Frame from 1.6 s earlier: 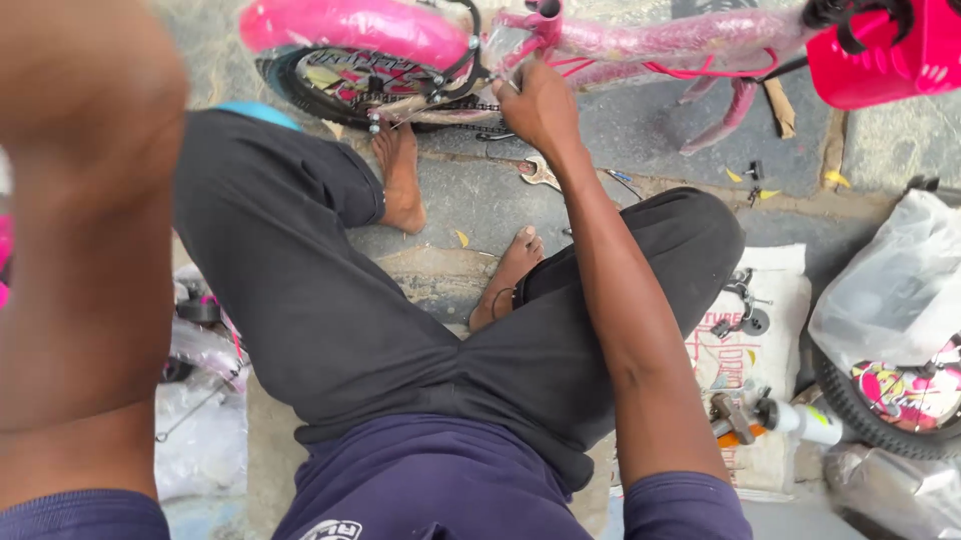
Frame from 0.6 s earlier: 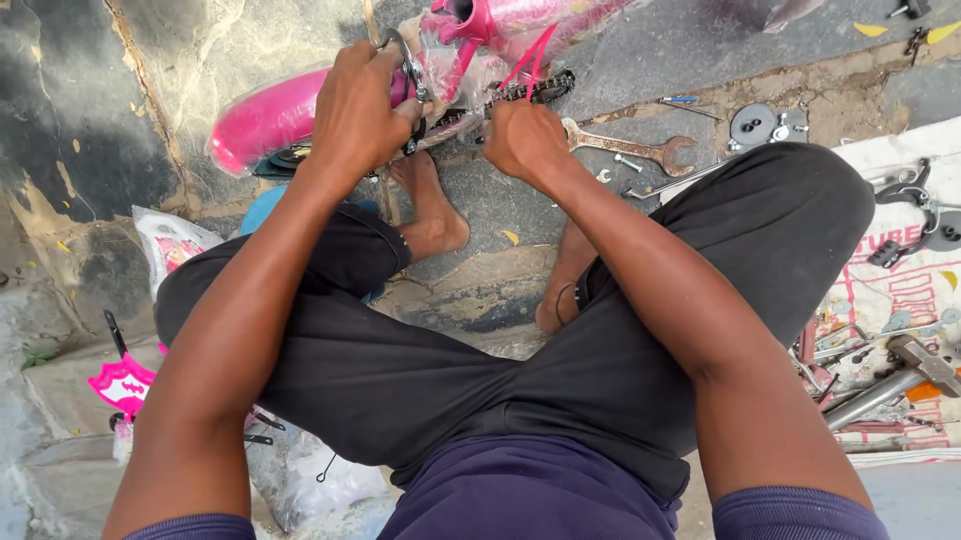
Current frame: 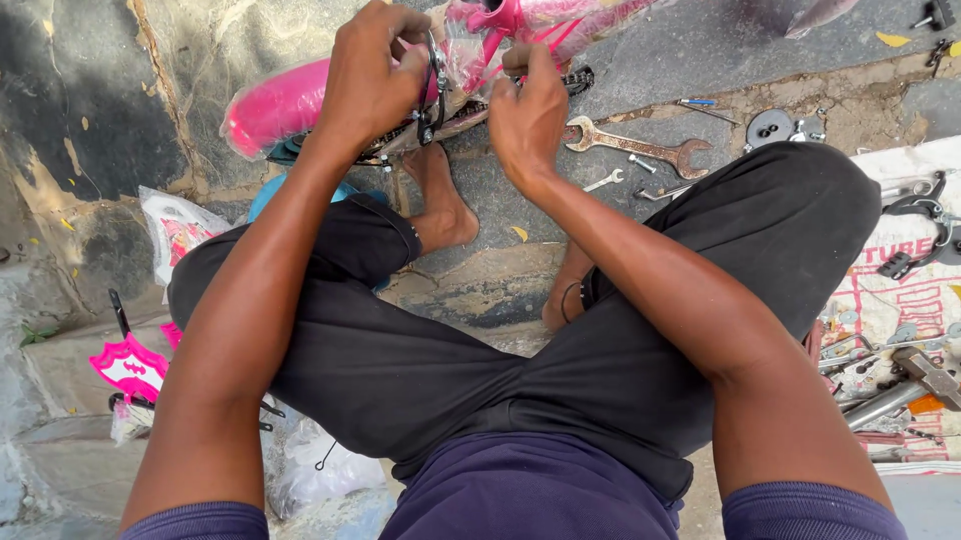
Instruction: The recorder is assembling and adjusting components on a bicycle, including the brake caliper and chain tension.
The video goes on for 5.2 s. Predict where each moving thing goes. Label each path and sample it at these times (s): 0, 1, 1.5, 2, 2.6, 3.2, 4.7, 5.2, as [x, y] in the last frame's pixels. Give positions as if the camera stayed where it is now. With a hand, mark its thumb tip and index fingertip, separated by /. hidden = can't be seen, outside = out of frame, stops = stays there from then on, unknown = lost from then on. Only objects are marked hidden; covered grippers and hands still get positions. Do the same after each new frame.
black brake caliper: [432, 83] [415, 94] [415, 94] [415, 94] [423, 77] [429, 84] stops
piece of clear plastic wrap: [458, 54] [439, 47] [298, 81] [177, 110] hidden hidden hidden hidden
left hand: [421, 61]/[425, 36] [438, 49]/[433, 44] [285, 59]/[276, 46] [168, 154]/[161, 139] [434, 114]/[411, 51] [423, 109]/[419, 63] [428, 122]/[424, 64] [428, 124]/[424, 63]
right hand: [502, 77]/[516, 53] [531, 58]/outside [531, 57]/[504, 3] unknown

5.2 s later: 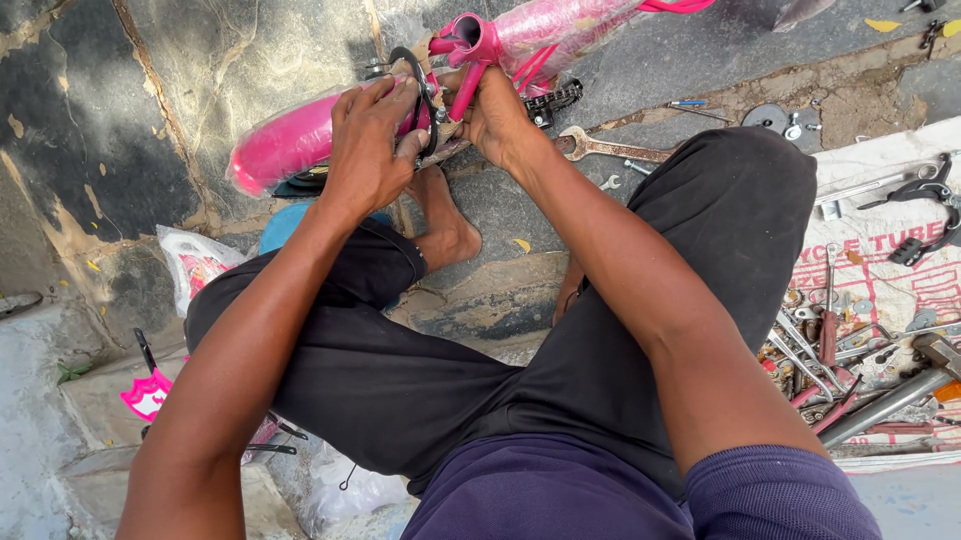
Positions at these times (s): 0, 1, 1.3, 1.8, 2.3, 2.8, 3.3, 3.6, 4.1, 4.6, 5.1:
black brake caliper: [423, 99] [416, 96] [339, 29] [335, 80] [409, 157] [406, 179] [408, 188] [405, 193] [411, 192] [407, 200] [426, 190]
left hand: [423, 140]/[415, 83] [420, 67]/[387, 22] [349, 57]/[329, 15] [320, 64]/[307, 26] [385, 133]/[354, 100] [394, 160]/[370, 126] [375, 145]/[366, 126] [379, 142]/[373, 128] [380, 145]/[374, 128] [370, 144]/[370, 128] [365, 144]/[365, 134]
right hand: [461, 64]/[442, 76] [482, 94]/[471, 94] [462, 96]/[465, 108] [472, 102]/[466, 110] [441, 135]/[443, 126] [421, 165]/[413, 142] [415, 161]/[415, 148] [426, 152]/[425, 132] [414, 160]/[423, 150] [407, 162]/[412, 158] [483, 108]/[476, 99]

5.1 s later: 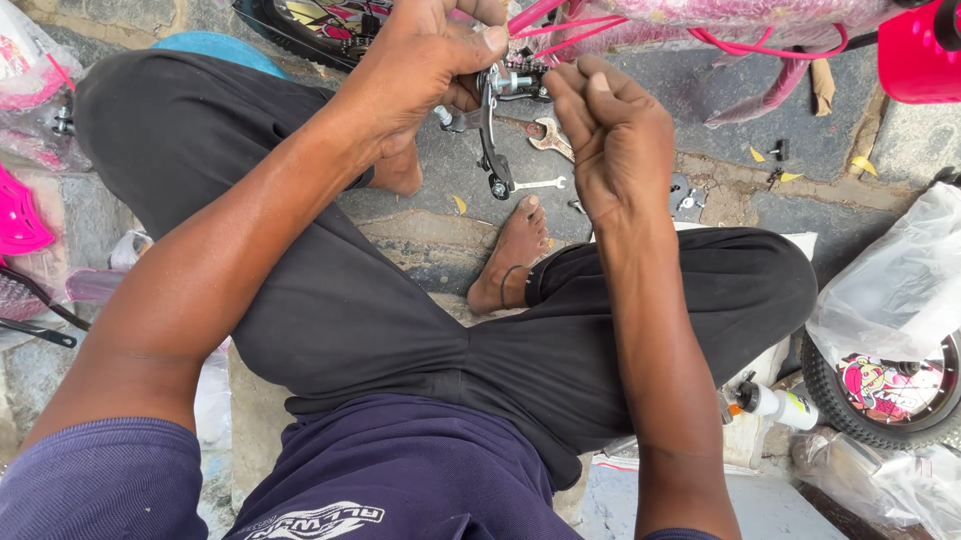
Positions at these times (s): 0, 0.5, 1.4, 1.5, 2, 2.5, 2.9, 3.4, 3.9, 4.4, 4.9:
black brake caliper: [491, 120] [479, 114] [473, 117] [474, 118] [469, 117] [470, 118] [469, 115] [488, 76] [509, 103] [488, 101] [531, 83]
left hand: [499, 36]/[493, 25] [487, 34]/[483, 19] [493, 40]/[489, 28] [492, 42]/[490, 27] [486, 41]/[482, 23] [491, 47]/[485, 24] [490, 46]/[485, 21] [478, 24]/[499, 53] [514, 32]/[485, 31] [500, 55]/[467, 57] [442, 68]/[463, 64]
right hand: [596, 79]/[578, 67] [564, 90]/[544, 69] [519, 94]/[531, 75] [517, 97]/[532, 74] [511, 99]/[518, 77] [505, 101]/[513, 84] [524, 84]/[517, 78] [489, 116]/[493, 77] [560, 49]/[550, 53] [541, 64]/[557, 67] [643, 40]/[564, 49]

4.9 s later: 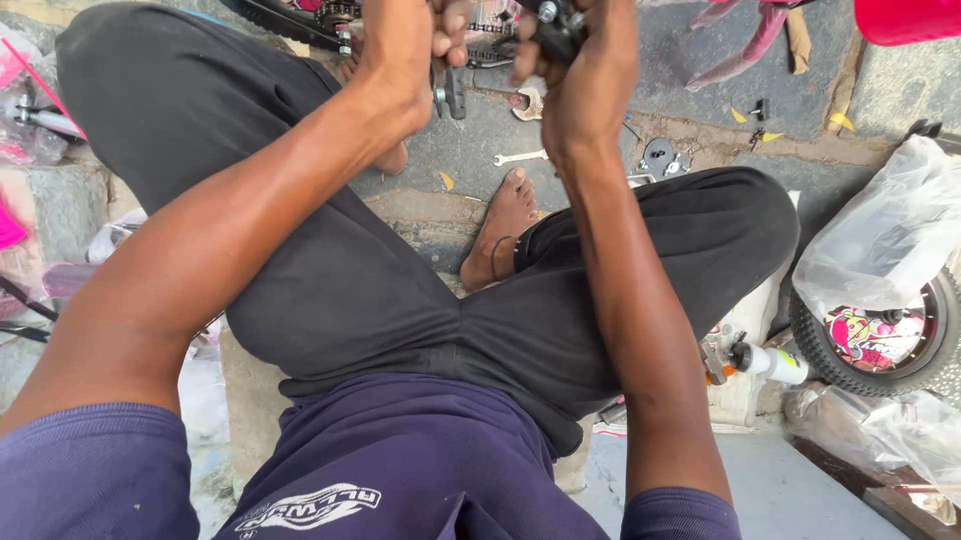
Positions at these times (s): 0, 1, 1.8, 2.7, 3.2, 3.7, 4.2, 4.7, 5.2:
black brake caliper: [518, 37] hidden [457, 145] [449, 154] [450, 161] [431, 152] [431, 157] [421, 154] [421, 165]
long screwdriver with pink handle: hidden [701, 280] [701, 280] [694, 261] [533, 311] [525, 303] [534, 314] [536, 291] [529, 300]
left hand: [424, 26]/[445, 23] [409, 107]/[404, 133] [425, 133]/[411, 173] [408, 138]/[427, 161] [409, 143]/[439, 177] [403, 147]/[403, 184] [409, 141]/[412, 177] [400, 130]/[421, 145] [400, 134]/[419, 154]
right hand: outside [646, 256]/[649, 267] [604, 286]/[610, 296] [722, 372]/[735, 341] [579, 384]/[596, 347] [568, 384]/[564, 365] [571, 369]/[545, 388] [544, 380]/[555, 357] [549, 376]/[569, 356]

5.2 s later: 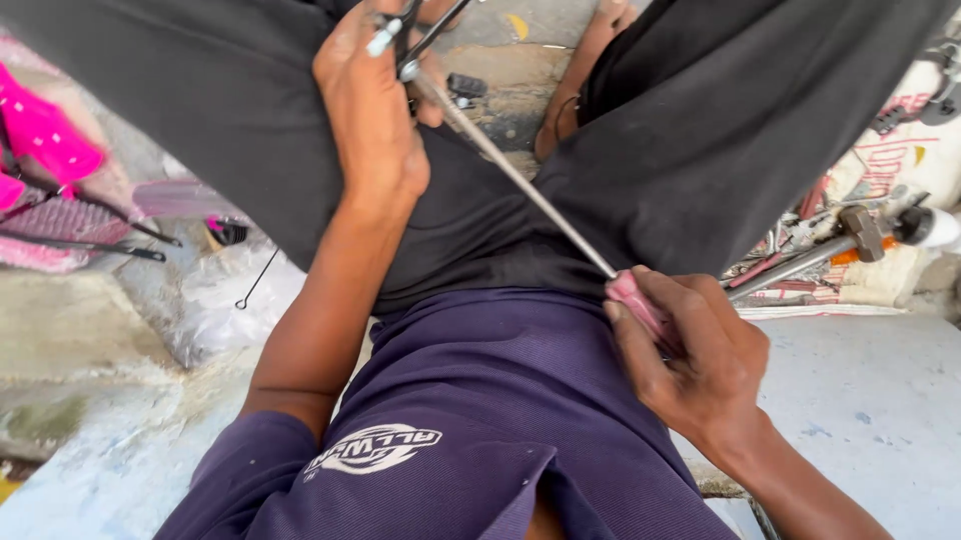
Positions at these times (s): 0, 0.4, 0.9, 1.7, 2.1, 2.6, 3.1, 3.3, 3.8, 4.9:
black brake caliper: [413, 30] [415, 40] [407, 54] [407, 55] [406, 50] [397, 22] [451, 7] [520, 4] outside outside
long screwdriver with pink handle: [544, 207] [522, 202] [525, 225] [515, 227] [517, 212] [511, 80] outside outside stops
left hand: outside/[409, 13] outside/[411, 23] [377, 6]/[404, 40] [371, 15]/[405, 44] [367, 10]/[402, 51] outside outside [526, 9]/[508, 19] outside outside
right hand: [610, 298]/[636, 271] [634, 297]/[651, 264] [627, 333]/[647, 302] [625, 337]/[635, 285] [650, 322]/[653, 275] [727, 133]/[719, 97] outside outside outside outside/[516, 15]

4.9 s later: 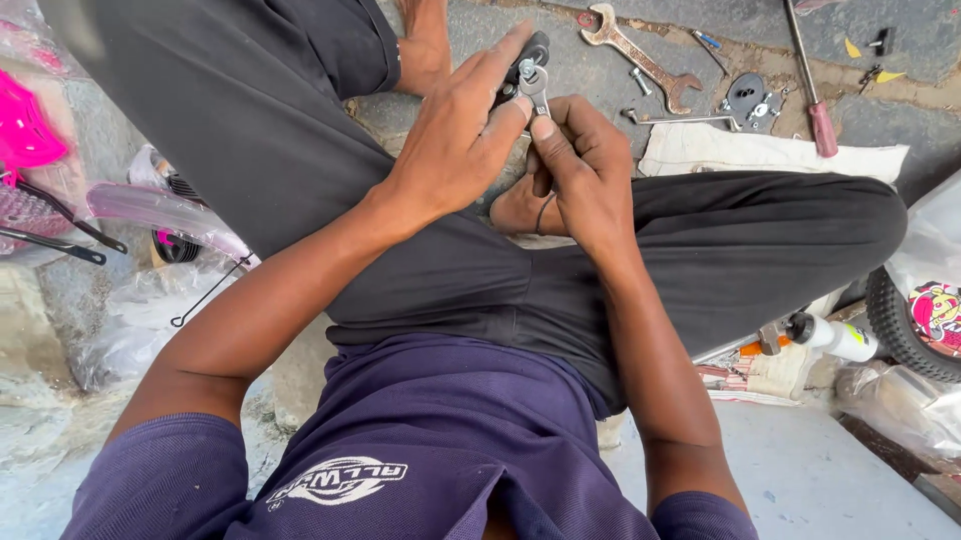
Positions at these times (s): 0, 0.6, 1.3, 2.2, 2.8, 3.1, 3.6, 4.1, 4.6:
black brake caliper: [518, 78] [539, 237] [505, 271] [511, 306] [516, 294] [514, 295] [511, 294] [503, 300] [489, 293]
small silver open-ended wrench: [539, 102] [561, 275] [533, 278] [558, 302] [564, 278] [611, 249] [565, 276] [561, 285] [542, 275]
left hand: [526, 104]/[520, 24] [528, 272]/[551, 221] [523, 290]/[539, 235] [518, 233]/[554, 253] [517, 218]/[551, 233] [517, 217]/[550, 238] [512, 220]/[548, 245] [514, 225]/[550, 250] [495, 219]/[530, 240]
right hand: [542, 116]/[529, 133] [606, 275]/[596, 255] [552, 271]/[535, 247] [544, 289]/[564, 278] [542, 261]/[558, 255] [599, 236]/[603, 236] [607, 251]/[565, 235] [607, 255]/[586, 247] [552, 259]/[567, 251]

